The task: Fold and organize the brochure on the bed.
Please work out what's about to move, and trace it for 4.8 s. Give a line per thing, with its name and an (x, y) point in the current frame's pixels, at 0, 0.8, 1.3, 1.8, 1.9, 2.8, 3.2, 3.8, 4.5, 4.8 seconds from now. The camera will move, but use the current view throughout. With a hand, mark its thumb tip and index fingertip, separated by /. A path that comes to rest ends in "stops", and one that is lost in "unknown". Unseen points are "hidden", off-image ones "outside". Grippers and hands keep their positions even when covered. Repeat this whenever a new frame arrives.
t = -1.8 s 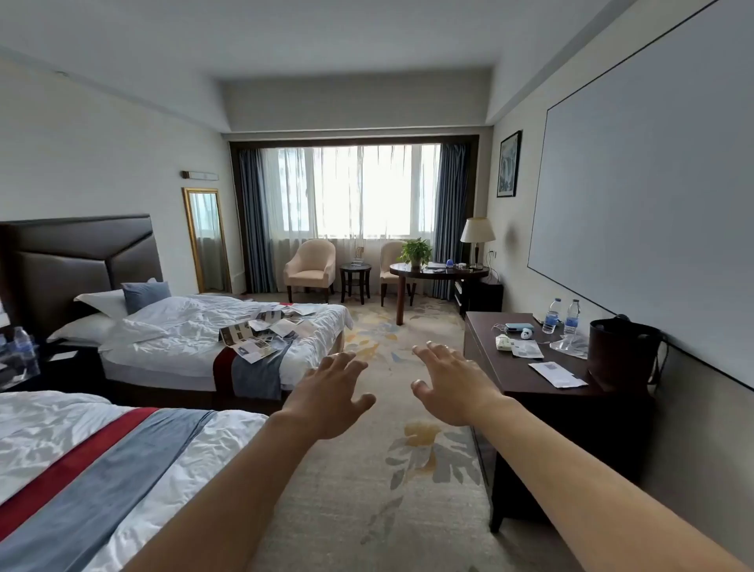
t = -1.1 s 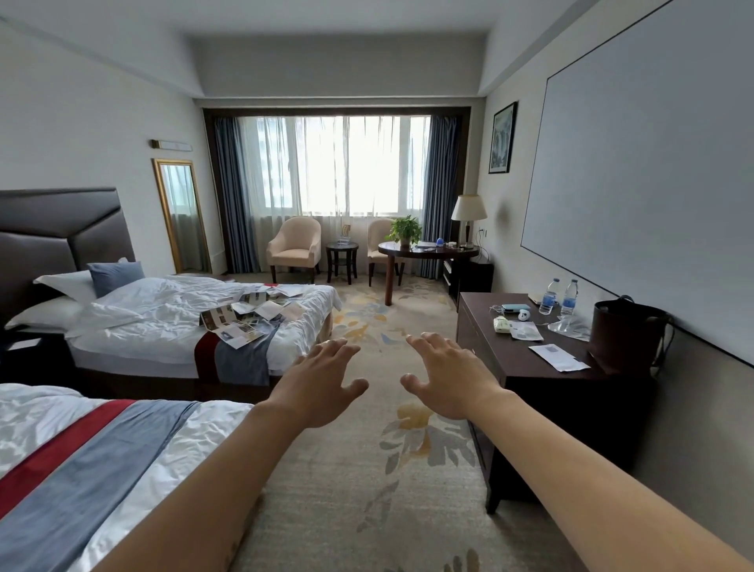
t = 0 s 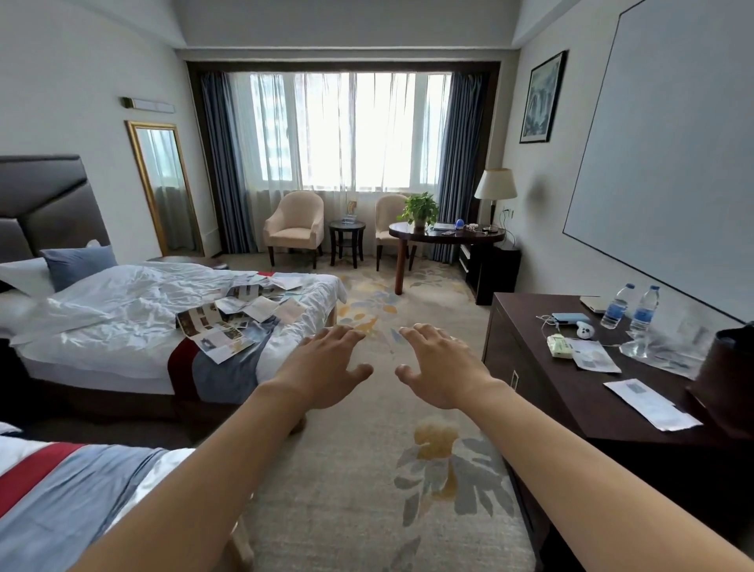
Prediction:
left hand: (372, 362)/(364, 325) (382, 273)/(377, 257) (367, 241)/(365, 229) (366, 225)/(364, 216) (366, 223)/(364, 214) (350, 209)/(348, 204) (319, 208)/(314, 204) (264, 244)/(253, 246) (259, 291)/(250, 295) (278, 305)/(268, 309)
right hand: (397, 364)/(403, 322) (396, 277)/(400, 257) (378, 245)/(384, 231) (374, 227)/(379, 216) (374, 224)/(378, 214) (357, 209)/(360, 202) (324, 211)/(322, 205) (270, 243)/(261, 240) (268, 296)/(259, 298) (282, 308)/(271, 311)

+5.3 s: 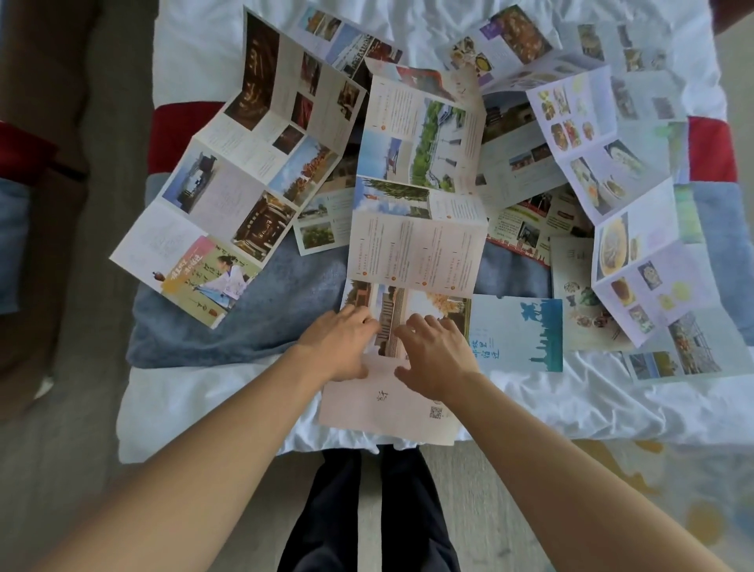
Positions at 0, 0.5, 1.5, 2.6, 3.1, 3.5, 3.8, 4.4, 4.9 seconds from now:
pink accordion brochure: (415, 254) (436, 239) (476, 115) (463, 120) (473, 89) (483, 87) (485, 88) (485, 105) (479, 115)
left hand: (363, 368)/(376, 323) (369, 337)/(376, 330) (380, 240)/(384, 245) (382, 240)/(391, 232) (394, 219)/(402, 206) (402, 201)/(406, 197) (408, 189)/(416, 182) (407, 200)/(409, 164) (405, 199)/(400, 166)
right hand: (395, 365)/(398, 327) (398, 366)/(402, 325) (452, 244)/(443, 246) (432, 245)/(431, 226) (442, 230)/(432, 223) (441, 211)/(436, 208) (445, 204)/(446, 194) (446, 209)/(450, 191) (447, 227)/(447, 187)

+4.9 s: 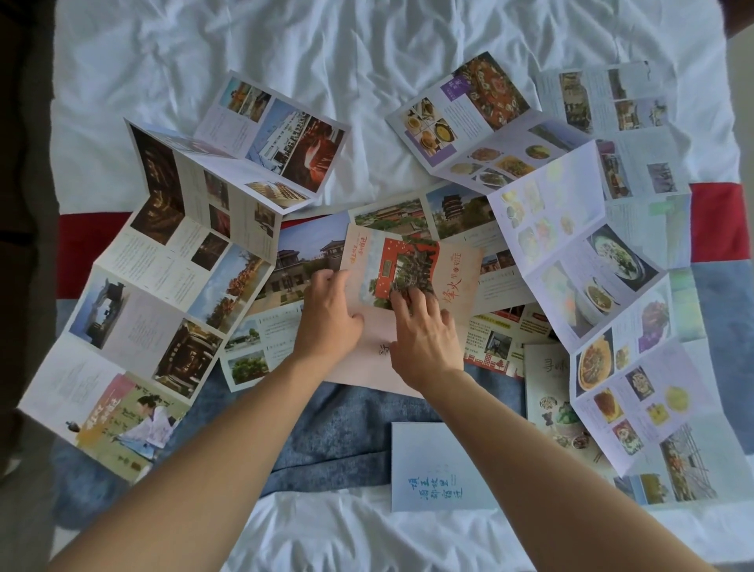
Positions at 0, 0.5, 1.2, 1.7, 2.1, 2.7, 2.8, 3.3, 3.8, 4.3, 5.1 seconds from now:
pink accordion brochure: (401, 309) (390, 311) (352, 288) (348, 302) (357, 309) (365, 340) (367, 344) (356, 365) (309, 456) (258, 484) (284, 482)
left hand: (351, 316)/(344, 274) (333, 307)/(343, 288) (296, 270)/(303, 274) (286, 305)/(292, 268) (286, 311)/(282, 255) (314, 310)/(312, 306) (322, 312)/(320, 308) (337, 383)/(295, 313) (280, 441)/(248, 394) (235, 444)/(234, 448) (289, 492)/(275, 434)
right hand: (402, 345)/(400, 296) (380, 340)/(388, 293) (412, 301)/(450, 272) (415, 325)/(413, 321) (415, 330)/(417, 322) (406, 343)/(411, 288) (393, 351)/(384, 294) (382, 373)/(377, 300) (333, 456)/(336, 385) (240, 490)/(264, 435) (289, 496)/(292, 443)

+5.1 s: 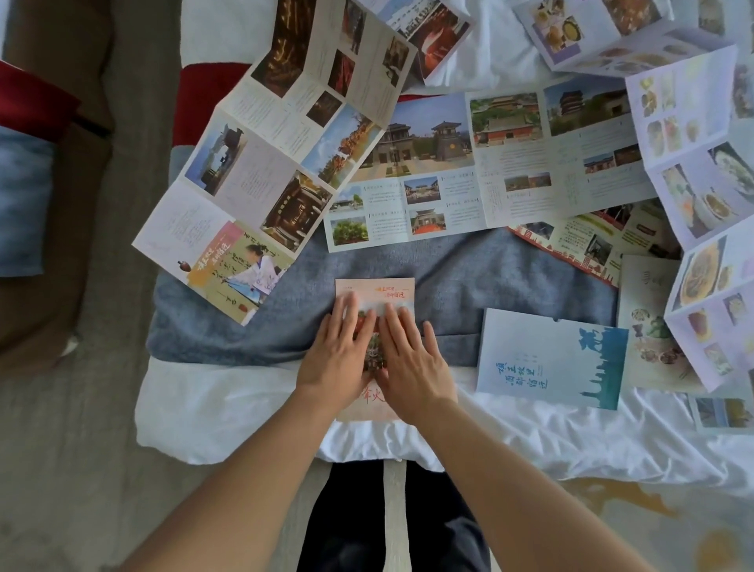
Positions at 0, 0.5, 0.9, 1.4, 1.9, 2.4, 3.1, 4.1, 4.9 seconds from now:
light blue brochure with teal skyline: (551, 359) (551, 359) (551, 359) (573, 367) (588, 328) (569, 317) (559, 318) (511, 309) (512, 303)
cream brochure with food illustration: (654, 324) (654, 324) (654, 324) (654, 324) (654, 324) (654, 324) (654, 324) (592, 313) (580, 311)
left hand: (374, 362)/(369, 303) (377, 356)/(375, 304) (451, 340)/(445, 316) (502, 330)/(495, 330) (596, 322)/(519, 265) (605, 340)/(535, 263) (587, 346)/(533, 270) (541, 336)/(486, 261) (541, 329)/(484, 257)
right hand: (375, 364)/(386, 312) (381, 359)/(385, 309) (459, 345)/(471, 298) (560, 338)/(550, 322) (609, 299)/(609, 289) (585, 290)/(587, 289) (624, 367)/(666, 387) (564, 363)/(556, 377) (614, 342)/(617, 318)

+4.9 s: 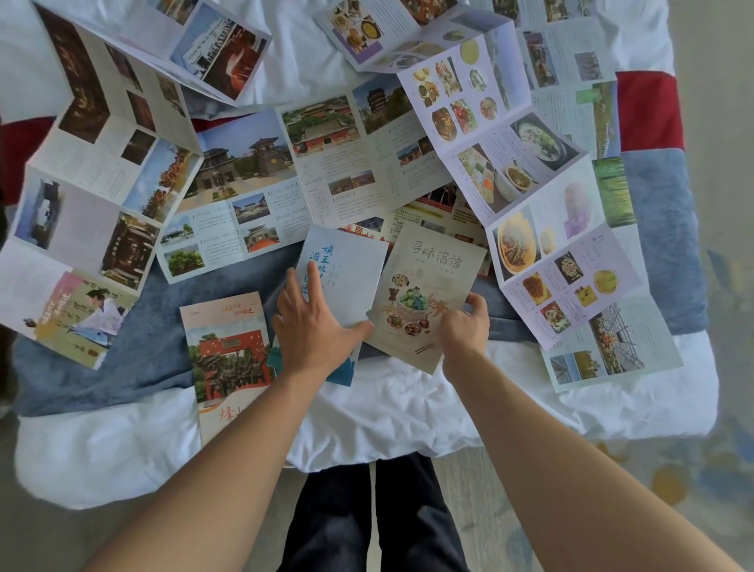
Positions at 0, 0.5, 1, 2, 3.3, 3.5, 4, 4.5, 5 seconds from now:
light blue brochure with teal skyline: (330, 304) (292, 306) (288, 304) (326, 310) (228, 377) (233, 374) (233, 367) stops
cream brochure with food illustration: (424, 296) (412, 300) (380, 307) (361, 349) (238, 348) (237, 343) (241, 339) stops
left hand: (371, 321)/(308, 264) (337, 309)/(260, 272) (335, 305)/(255, 272) (369, 309)/(295, 270) (220, 384)/(183, 341) (219, 386)/(187, 341) (229, 390)/(216, 342) (234, 385)/(225, 339) (233, 330)/(225, 314)
right hand: (451, 320)/(453, 297) (446, 331)/(443, 305) (418, 334)/(408, 306) (376, 313)/(358, 300) (261, 398)/(247, 335) (259, 396)/(248, 336) (251, 399)/(232, 348) (252, 393)/(231, 351) (260, 327)/(250, 300)

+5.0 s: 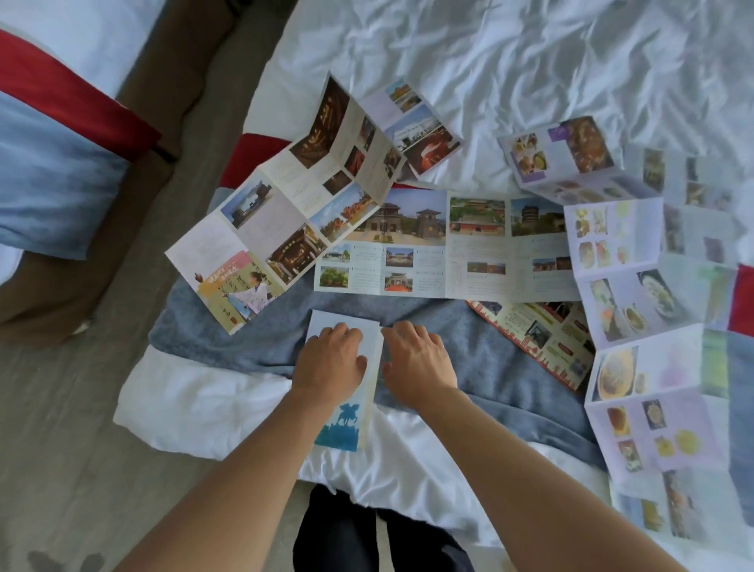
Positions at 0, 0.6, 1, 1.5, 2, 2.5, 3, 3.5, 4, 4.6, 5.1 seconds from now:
accordion brochure with horse statue cover: (475, 246) (475, 246) (482, 248) (493, 256) (491, 252) (489, 264) (452, 269) (390, 283) (411, 283) (455, 287) (469, 287)
left hand: (365, 351)/(359, 335) (350, 285)/(337, 271) (343, 263)/(325, 252) (380, 278)/(375, 266) (453, 272)/(441, 276) (418, 275)/(405, 279) (367, 279)/(363, 288) (256, 299)/(262, 300) (322, 294)/(318, 301) (393, 293)/(377, 288) (390, 278)/(396, 266)
right hand: (387, 357)/(383, 332) (402, 298)/(407, 274) (401, 289)/(409, 261) (425, 300)/(436, 273) (481, 288)/(484, 280) (467, 292)/(480, 277) (432, 300)/(447, 278) (346, 312)/(365, 286) (400, 289)/(394, 299) (459, 306)/(466, 294) (485, 283)/(497, 280)

